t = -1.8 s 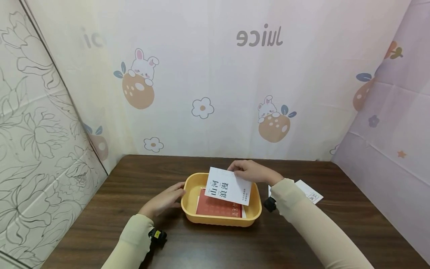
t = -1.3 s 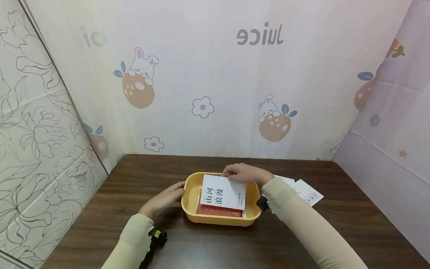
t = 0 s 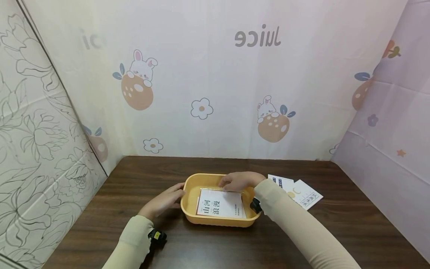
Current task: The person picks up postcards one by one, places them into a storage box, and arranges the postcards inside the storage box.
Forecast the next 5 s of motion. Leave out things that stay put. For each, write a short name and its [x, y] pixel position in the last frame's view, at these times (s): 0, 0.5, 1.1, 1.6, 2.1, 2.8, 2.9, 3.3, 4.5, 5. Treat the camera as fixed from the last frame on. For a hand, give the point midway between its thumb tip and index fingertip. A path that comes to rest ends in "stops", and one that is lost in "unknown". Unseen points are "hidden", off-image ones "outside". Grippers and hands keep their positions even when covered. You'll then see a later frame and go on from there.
white postcard with yellow sun and moon: [304, 195] [304, 195] [304, 195] [304, 195] [304, 195] [304, 203] [304, 204] [308, 203] [312, 206] [309, 204]
white postcard with two blue text stripes: [282, 185] [282, 185] [282, 185] [282, 185] [282, 185] [282, 185] [283, 196] stops
right hand: [227, 190] [233, 188] [252, 178] [273, 176] [288, 189] [302, 200] [303, 199] [306, 200] [307, 195] [305, 189]

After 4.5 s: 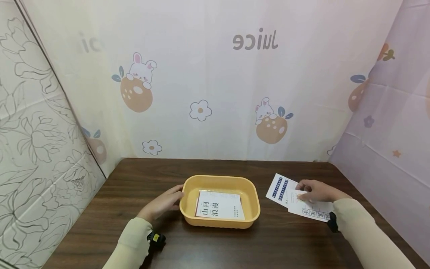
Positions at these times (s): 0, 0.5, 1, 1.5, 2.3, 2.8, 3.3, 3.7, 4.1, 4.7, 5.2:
white postcard with yellow sun and moon: [310, 205] [307, 203] [300, 194] [288, 189] [264, 188] [251, 187] [237, 187] [228, 188] [225, 192] [221, 198] [220, 202]
right hand: [306, 196] [304, 190] [299, 180] [289, 175] [269, 174] [255, 174] [240, 174] [232, 175] [229, 180] [224, 186] [223, 191]

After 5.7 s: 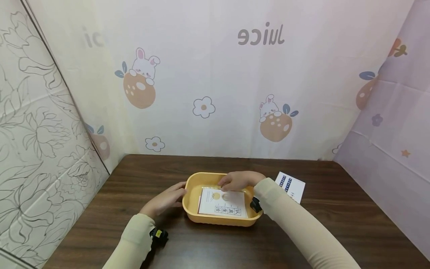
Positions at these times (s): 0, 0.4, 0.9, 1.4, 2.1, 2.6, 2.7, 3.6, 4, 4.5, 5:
right hand: [226, 189] [230, 185] [250, 175] [275, 185] [310, 200] [309, 195] [308, 192] [294, 184] [296, 184] [294, 187] [297, 184]

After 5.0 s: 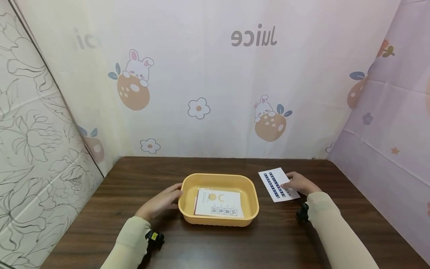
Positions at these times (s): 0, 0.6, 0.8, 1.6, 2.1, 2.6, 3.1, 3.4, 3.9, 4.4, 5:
white postcard with two blue text stripes: [279, 185] [281, 186] [280, 187] [279, 179] [272, 176] [261, 175] [249, 177] [239, 179] [229, 186] [223, 192] [219, 199]
right hand: [292, 183] [295, 182] [295, 181] [291, 166] [283, 162] [271, 160] [257, 162] [247, 164] [234, 173] [228, 179] [225, 188]

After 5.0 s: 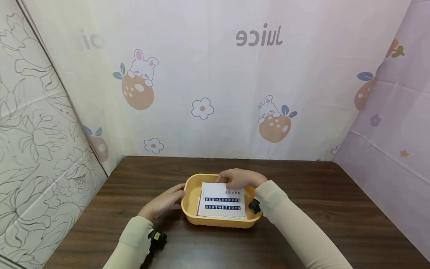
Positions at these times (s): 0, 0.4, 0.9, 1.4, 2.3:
right hand: [228, 189] [227, 191] [225, 193] [226, 191] [238, 182]

